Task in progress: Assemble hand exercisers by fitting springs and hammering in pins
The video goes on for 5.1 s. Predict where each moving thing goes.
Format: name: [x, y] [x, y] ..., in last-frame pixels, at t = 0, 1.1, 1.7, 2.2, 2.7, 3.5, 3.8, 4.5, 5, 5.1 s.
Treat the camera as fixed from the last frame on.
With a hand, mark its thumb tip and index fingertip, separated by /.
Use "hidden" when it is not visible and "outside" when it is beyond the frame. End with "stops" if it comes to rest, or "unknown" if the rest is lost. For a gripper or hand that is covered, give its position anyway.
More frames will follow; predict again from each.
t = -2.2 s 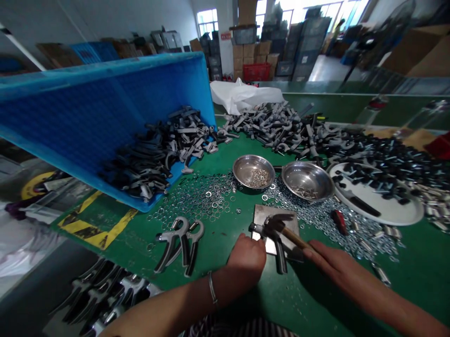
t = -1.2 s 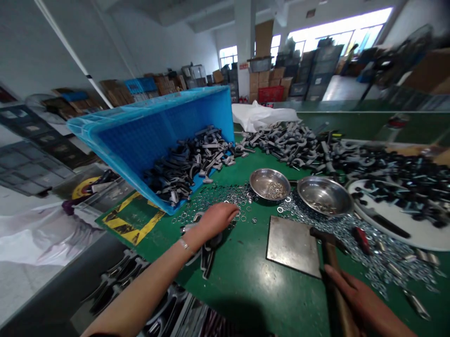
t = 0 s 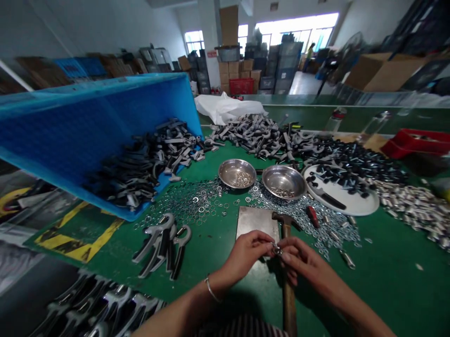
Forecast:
steel coil spring: [278, 249] [259, 247] [270, 223] [270, 237] [236, 241] [235, 218] [244, 223] [260, 216] [252, 220] [251, 223]
grey and black T-shaped handle: hidden hidden [185, 167] [251, 240] [240, 262] [243, 231] [252, 238] [262, 232] [260, 237] [257, 241]
black knob adjustment screw: hidden hidden hidden hidden hidden hidden hidden [355, 188] [287, 245] [283, 248]
left hand: [275, 245]/[274, 243] [255, 265]/[257, 258] [180, 171]/[185, 163] [252, 246]/[253, 231] [240, 250]/[243, 252] [242, 218]/[244, 220] [254, 225]/[256, 225] [270, 217]/[268, 227] [262, 223]/[265, 231] [261, 227]/[263, 234]

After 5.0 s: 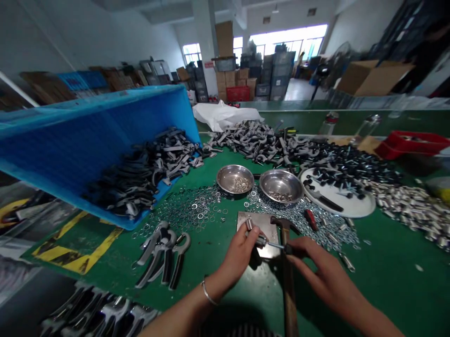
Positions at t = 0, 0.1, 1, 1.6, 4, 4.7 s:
wooden-handled claw hammer: [288, 271] [288, 271] [288, 271] [288, 271] hidden [300, 239]
steel coil spring: [249, 225] [247, 227] [255, 249] [243, 245] [261, 223] hidden
grey and black T-shaped handle: [257, 242] [254, 245] [252, 260] [245, 264] [253, 225] [255, 226]
black knob adjustment screw: [283, 248] [280, 252] [262, 265] [257, 268] hidden [258, 236]
left hand: [258, 228]/[261, 235] [256, 231]/[259, 239] [258, 254]/[257, 256] [248, 253]/[248, 257] [280, 190]/[282, 192] [253, 217]/[251, 220]
right hand: [291, 261]/[285, 252] [289, 264]/[282, 252] [264, 255]/[263, 285] [252, 273]/[255, 280] unknown

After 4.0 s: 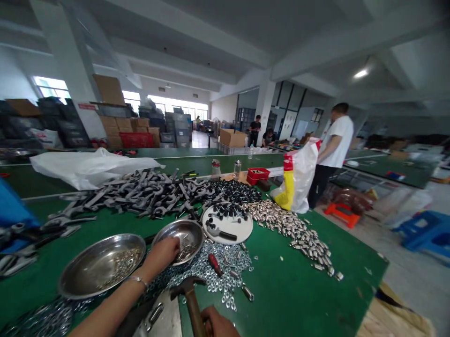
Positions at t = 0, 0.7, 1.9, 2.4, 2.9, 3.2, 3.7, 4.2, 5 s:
wooden-handled claw hammer: hidden [191, 314] [180, 312] [199, 311] stops
steel coil spring: [156, 313] hidden hidden [160, 324] [171, 298] [167, 317] outside outside [165, 322]
grey and black T-shaped handle: [143, 328] [144, 329] outside outside [148, 312] outside outside outside outside
black knob adjustment screw: hidden outside hidden outside [136, 321] hidden hidden hidden hidden
grey and black hooked handle: hidden hidden hidden hidden [158, 207] [98, 328] outside outside [119, 336]
left hand: [178, 247]/[181, 247] [138, 316]/[136, 323] outside/[127, 307] [126, 245]/[131, 244] [156, 216]/[161, 206] [127, 294]/[140, 295] outside outside [174, 246]/[176, 249]

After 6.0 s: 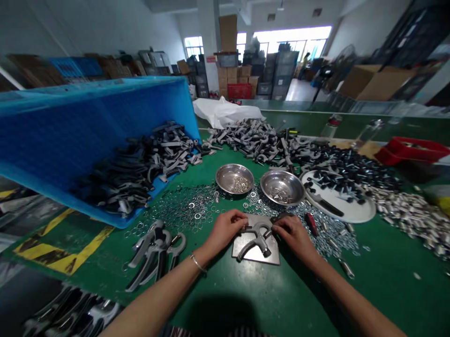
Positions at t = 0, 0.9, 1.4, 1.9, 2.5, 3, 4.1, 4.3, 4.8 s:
wooden-handled claw hammer: [309, 255] [313, 245] [291, 249] [316, 265] stops
steel coil spring: [268, 233] [269, 235] [262, 230] [255, 225] [253, 226] stops
grey and black T-shaped handle: [255, 243] [260, 247] [261, 250] [245, 240] [243, 239] stops
black knob adjustment screw: [266, 253] [267, 256] [267, 258] [237, 225] hidden hidden hidden hidden hidden
grey and black hooked handle: [250, 227] [258, 229] [253, 233] [262, 246] [260, 243] stops
red-handled pick tool: [311, 223] [311, 223] [311, 223] [311, 223] [301, 209] [274, 216] [275, 221] [267, 223] [281, 220]
left hand: [248, 221]/[247, 220] [263, 236]/[262, 236] [261, 248]/[254, 210] [247, 227]/[245, 217] [253, 245]/[249, 233] stops
right hand: [274, 226]/[275, 231] [299, 240]/[299, 238] [281, 247]/[283, 254] [314, 225]/[324, 233] [291, 212]/[290, 217] [266, 217]/[268, 220] [267, 224]/[268, 225] [257, 227]/[263, 227] [273, 220]/[274, 219]

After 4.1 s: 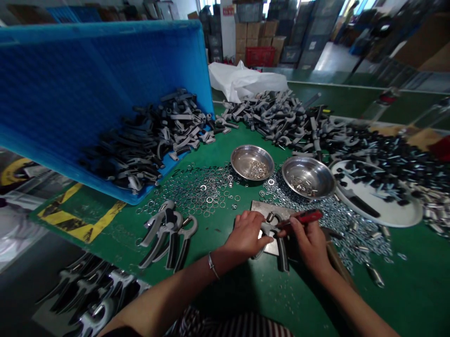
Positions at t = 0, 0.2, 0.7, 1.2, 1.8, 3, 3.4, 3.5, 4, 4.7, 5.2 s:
grey and black T-shaped handle: [265, 229] [265, 229] [264, 230] [265, 229] [266, 230] hidden hidden hidden [264, 234] [262, 239] [259, 245]
red-handled pick tool: [304, 218] [292, 219] [313, 218] [300, 223] [306, 221] hidden hidden hidden [332, 227] stops
right hand: [292, 220]/[292, 220] [279, 221]/[285, 222] [301, 216]/[300, 215] [288, 225]/[287, 224] [293, 224]/[291, 222] [264, 174]/[266, 173] [258, 174]/[261, 171] [258, 173]/[262, 170] [279, 199]/[279, 203] [277, 231]/[274, 231] [287, 252]/[272, 236]

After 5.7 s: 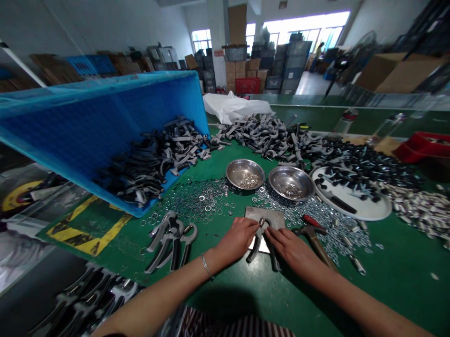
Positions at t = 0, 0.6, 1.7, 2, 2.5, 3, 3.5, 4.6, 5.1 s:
wooden-handled claw hammer: [323, 256] [332, 252] [314, 263] [313, 262] [306, 258] [292, 242] [361, 266] [360, 282] [356, 279]
grey and black T-shaped handle: [256, 242] [255, 239] [253, 249] [252, 251] [255, 243] [255, 242] [253, 255] [257, 249] [254, 248]
left hand: [255, 231]/[261, 225] [251, 183]/[252, 182] [260, 244]/[267, 234] [258, 245]/[266, 234] [251, 230]/[263, 230] [244, 228]/[253, 227] [274, 232]/[279, 230] [281, 223]/[280, 223] [266, 229]/[262, 230]
right hand: [280, 243]/[265, 232] [328, 260]/[336, 261] [320, 273]/[311, 259] [318, 272]/[310, 261] [313, 267]/[303, 252] [300, 250]/[290, 233] [360, 272]/[363, 256] [365, 289]/[365, 276] [355, 283]/[359, 270]

